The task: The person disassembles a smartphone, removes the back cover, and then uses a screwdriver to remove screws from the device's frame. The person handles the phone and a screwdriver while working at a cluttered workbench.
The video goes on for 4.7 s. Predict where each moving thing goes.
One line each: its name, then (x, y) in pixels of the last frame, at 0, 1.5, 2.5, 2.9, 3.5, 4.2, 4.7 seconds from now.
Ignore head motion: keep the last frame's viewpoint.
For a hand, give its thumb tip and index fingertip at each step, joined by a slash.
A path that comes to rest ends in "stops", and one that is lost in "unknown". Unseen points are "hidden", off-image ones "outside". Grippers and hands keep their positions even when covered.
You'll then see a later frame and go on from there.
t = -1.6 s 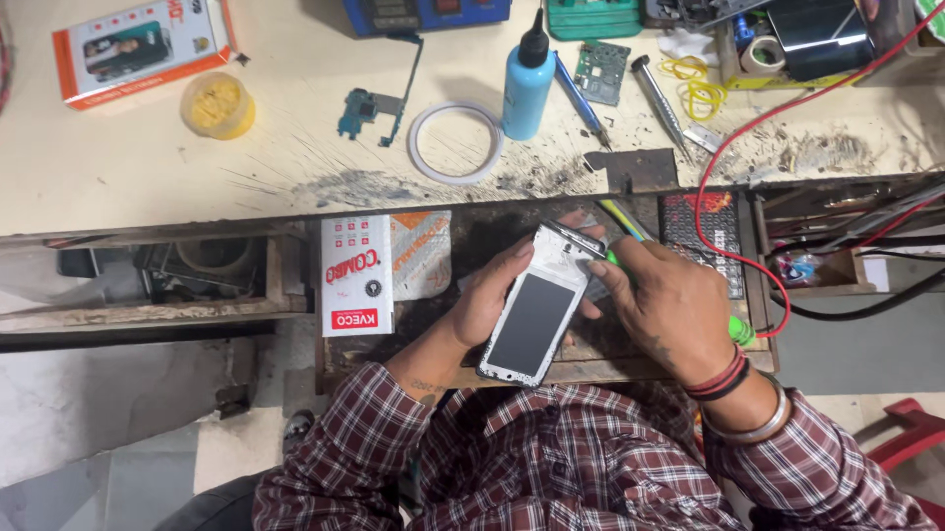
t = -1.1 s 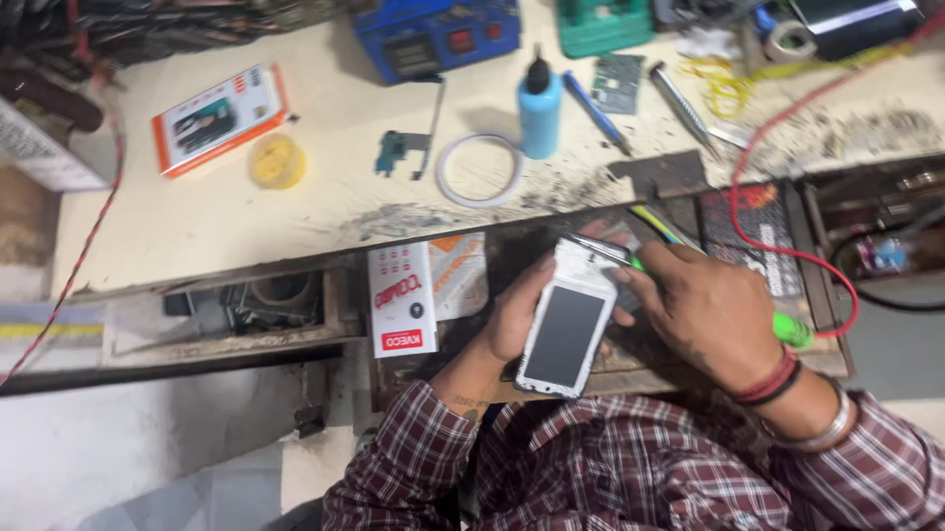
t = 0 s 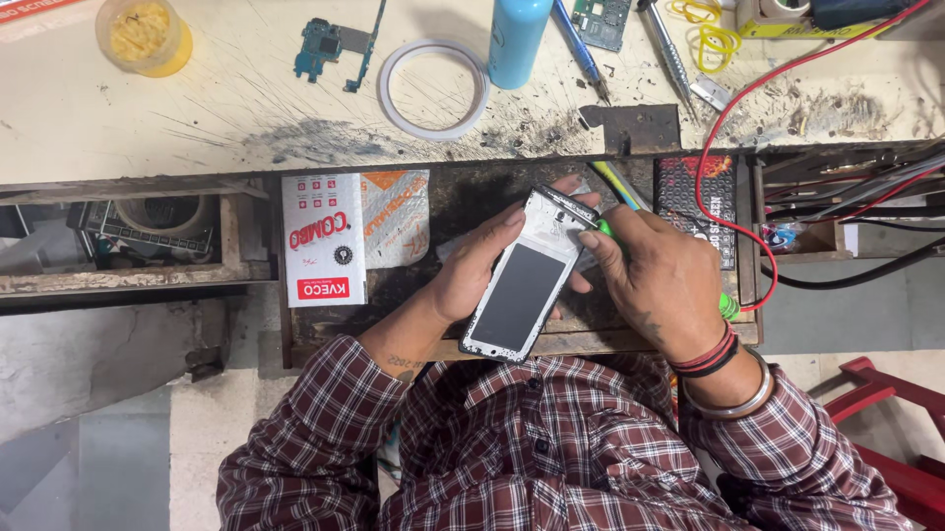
smartphone frame with black panel: (529, 276) (529, 274) (583, 243) (547, 226) (533, 211) (531, 221) (527, 218)
green-handled screwdriver tool with red cord: (614, 232) (616, 227) (726, 205) (689, 221) (696, 261) (716, 257) (683, 272)
left hand: (516, 210)/(571, 180) (518, 209)/(571, 178) (478, 256)/(577, 211) (563, 249)/(577, 228) (548, 237)/(554, 218) (548, 246)/(556, 230) (542, 243)/(550, 228)
right hand: (583, 237)/(608, 226) (588, 230)/(615, 231) (679, 221)/(683, 192) (635, 236)/(646, 218) (660, 262)/(689, 243) (683, 252)/(711, 246) (655, 273)/(679, 257)

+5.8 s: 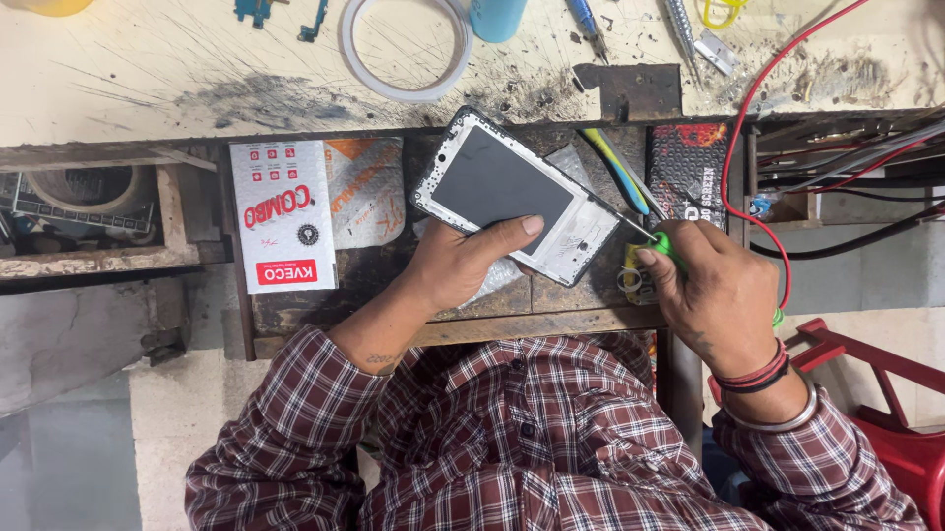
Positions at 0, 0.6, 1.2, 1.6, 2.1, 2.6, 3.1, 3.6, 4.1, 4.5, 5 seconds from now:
smartphone frame with black panel: (517, 196) (524, 209) (523, 203) (526, 208) (527, 208) (506, 230) (525, 221) (516, 225) stops
green-handled screwdriver tool with red cord: (664, 246) (669, 239) (658, 250) (655, 251) (655, 250) (745, 258) (752, 284) (705, 304) (612, 397) (615, 422) (629, 432)
left hand: (534, 223)/(540, 205) (541, 238)/(548, 220) (538, 232)/(545, 211) (543, 234)/(550, 213) (540, 236)/(549, 216) (516, 252)/(525, 229) (531, 240)/(528, 291) (545, 317)/(580, 304) (548, 412)/(531, 406) (544, 454)/(526, 431) (543, 469)/(529, 442)
right hand: (639, 249)/(663, 236) (644, 243)/(671, 235) (632, 252)/(654, 239) (630, 252)/(653, 238) (629, 252)/(651, 233) (720, 252)/(727, 244) (731, 278)/(729, 269) (677, 311)/(712, 307) (598, 420)/(598, 378) (618, 448)/(615, 407) (625, 466)/(633, 419)

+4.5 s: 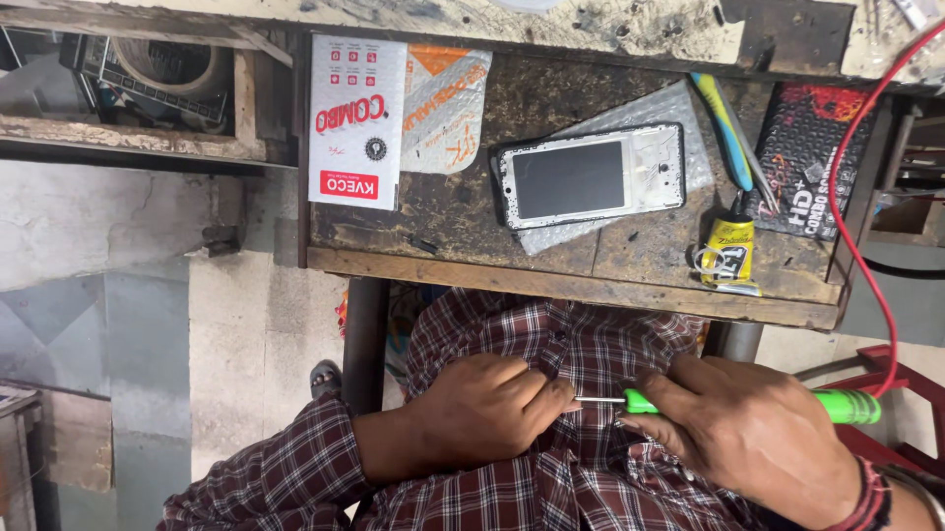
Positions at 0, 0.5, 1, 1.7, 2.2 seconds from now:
green-handled screwdriver tool with red cord: (647, 401) (660, 415) (671, 426) (778, 354) (763, 342)
left hand: (567, 416)/(553, 390) (563, 429)/(553, 401) (560, 434)/(553, 413) (443, 323)/(468, 313) (439, 314)/(438, 318)
right hand: (644, 427)/(650, 387) (648, 446)/(667, 403) (668, 459)/(681, 411) (751, 373)/(780, 342) (728, 356)/(758, 317)

